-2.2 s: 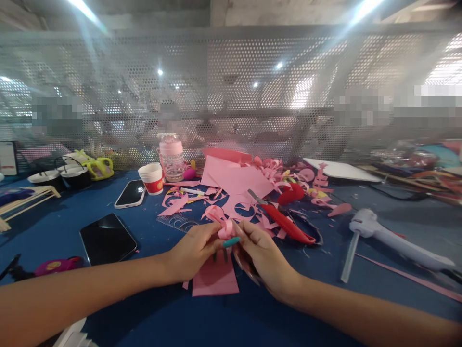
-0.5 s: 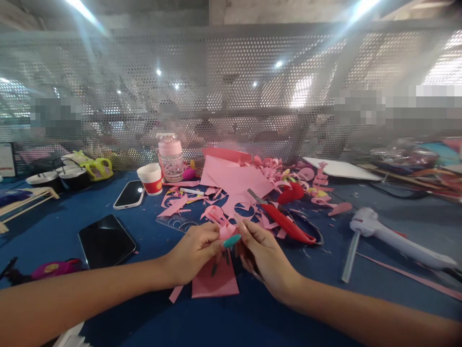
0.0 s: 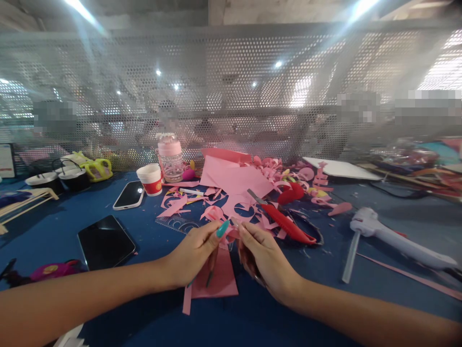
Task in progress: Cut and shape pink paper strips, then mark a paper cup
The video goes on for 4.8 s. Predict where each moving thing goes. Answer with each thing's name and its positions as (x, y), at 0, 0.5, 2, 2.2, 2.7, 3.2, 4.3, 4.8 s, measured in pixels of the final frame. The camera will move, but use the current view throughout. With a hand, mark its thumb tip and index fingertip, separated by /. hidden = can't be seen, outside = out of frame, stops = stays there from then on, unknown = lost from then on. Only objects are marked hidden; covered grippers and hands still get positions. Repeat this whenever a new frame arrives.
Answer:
long pink paper strip: (230, 231) (225, 233) (227, 240) (227, 240) (227, 240) (227, 238) (226, 238) (225, 241)
right hand: (234, 222)/(237, 242) (232, 223)/(233, 246) (230, 225)/(230, 251) (229, 224)/(230, 251) (229, 226)/(232, 249) (228, 229)/(229, 248) stops

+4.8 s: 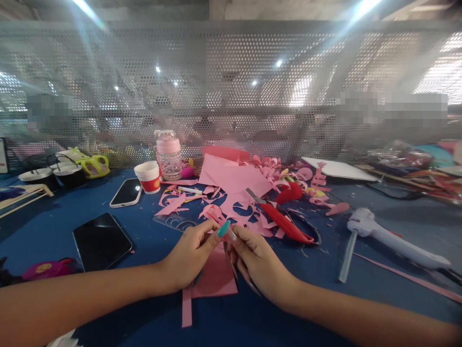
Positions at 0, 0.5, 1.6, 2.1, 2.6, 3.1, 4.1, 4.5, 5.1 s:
long pink paper strip: (223, 240) (224, 236) (220, 236) (222, 243) (222, 243) (224, 241) (230, 252) (227, 254) (223, 248)
left hand: (227, 230)/(230, 239) (224, 226)/(221, 242) (217, 224)/(227, 242) (223, 233)/(217, 250) (221, 230)/(216, 246) (216, 229)/(212, 243) (225, 237)/(218, 256) (224, 235)/(215, 253) (222, 232)/(213, 250)
right hand: (227, 229)/(228, 250) (229, 226)/(227, 248) (226, 229)/(227, 249) (223, 237)/(228, 256) (224, 236)/(227, 257) (226, 231)/(226, 254) (222, 235)/(230, 269) (222, 237)/(224, 259) (214, 256)/(230, 264)

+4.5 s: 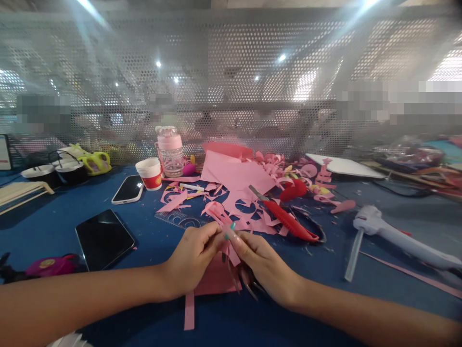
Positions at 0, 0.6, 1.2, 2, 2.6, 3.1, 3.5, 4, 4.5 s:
long pink paper strip: (231, 252) (227, 246) (230, 257) (228, 247) (193, 315) (179, 326) (224, 245) (227, 240) (227, 255)
left hand: (228, 233)/(218, 251) (225, 230)/(216, 248) (232, 237)/(224, 246) (230, 231)/(229, 247) (233, 240)/(221, 254) (232, 236)/(225, 262) (226, 228)/(223, 251) (237, 239)/(226, 257) (231, 233)/(223, 255)
right hand: (226, 234)/(227, 256) (217, 254)/(233, 262) (223, 239)/(231, 258) (229, 229)/(237, 260) (220, 244)/(228, 264) (232, 223)/(237, 248) (229, 226)/(235, 250) (232, 222)/(227, 248) (229, 229)/(234, 253)

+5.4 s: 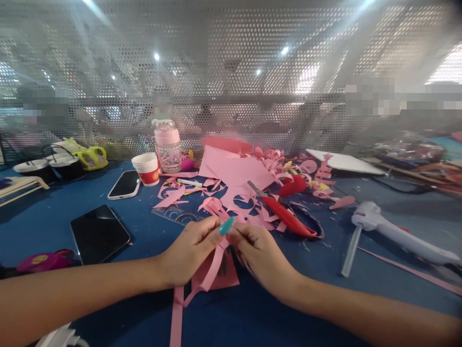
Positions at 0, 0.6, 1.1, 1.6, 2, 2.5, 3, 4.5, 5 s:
long pink paper strip: (215, 264) (209, 265) (209, 267) (203, 281) (206, 263) (200, 274) (197, 280) (208, 264) (210, 267)
left hand: (228, 226)/(229, 241) (230, 226)/(226, 243) (227, 226)/(222, 245) (225, 239)/(222, 254) (221, 216)/(232, 247) (237, 236)/(224, 252) (235, 234)/(229, 250) (221, 220)/(216, 237) (226, 226)/(216, 245)
right hand: (224, 228)/(234, 249) (228, 222)/(234, 244) (230, 221)/(234, 244) (216, 240)/(222, 254) (222, 226)/(225, 247) (231, 216)/(228, 240) (234, 215)/(228, 243) (238, 229)/(233, 241) (232, 224)/(225, 240)

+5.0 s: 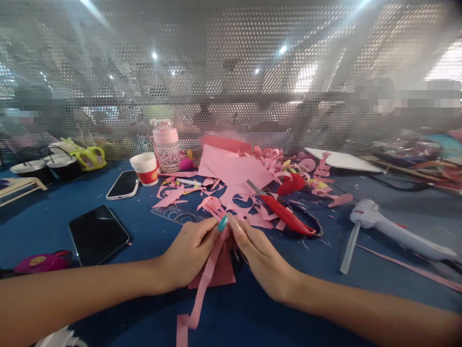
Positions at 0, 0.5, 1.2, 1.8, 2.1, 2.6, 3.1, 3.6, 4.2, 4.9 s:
long pink paper strip: (209, 266) (219, 264) (208, 274) (219, 277) (227, 251) (213, 278) (255, 269) (274, 273) (274, 275) (267, 266)
left hand: (224, 225)/(215, 244) (219, 220)/(220, 240) (227, 235)/(233, 235) (232, 230)/(230, 243) (230, 232)/(228, 245) (229, 224)/(223, 238) (233, 231)/(225, 242) (237, 248)/(229, 257) (243, 246)/(232, 246) (238, 249)/(227, 250)
right hand: (231, 223)/(224, 239) (226, 220)/(232, 241) (236, 209)/(239, 230) (225, 224)/(232, 241) (222, 225)/(232, 247) (235, 214)/(230, 226) (231, 215)/(234, 230) (223, 239)/(240, 251) (230, 231)/(245, 243) (236, 223)/(242, 247)

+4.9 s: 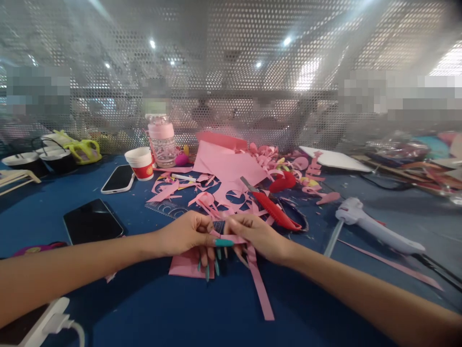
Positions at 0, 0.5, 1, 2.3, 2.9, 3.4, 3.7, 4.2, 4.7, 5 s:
long pink paper strip: (251, 256) (252, 252) (215, 281) (186, 226) (182, 240) (181, 239) (182, 238) (181, 244) (182, 252) (180, 251)
left hand: (225, 241)/(216, 242) (220, 251)/(211, 246) (220, 258)/(213, 253) (216, 216)/(213, 233) (220, 222)/(217, 236) (218, 223)/(220, 239) (220, 225)/(219, 239) (222, 231)/(216, 246) (219, 225)/(218, 240) (219, 223)/(220, 242)
right hand: (225, 217)/(229, 240) (227, 236)/(223, 236) (221, 266)/(221, 255) (215, 221)/(222, 235) (221, 219)/(214, 242) (213, 226)/(219, 243) (213, 228)/(217, 243) (215, 248)/(222, 249) (217, 225)/(220, 246) (218, 224)/(219, 243)

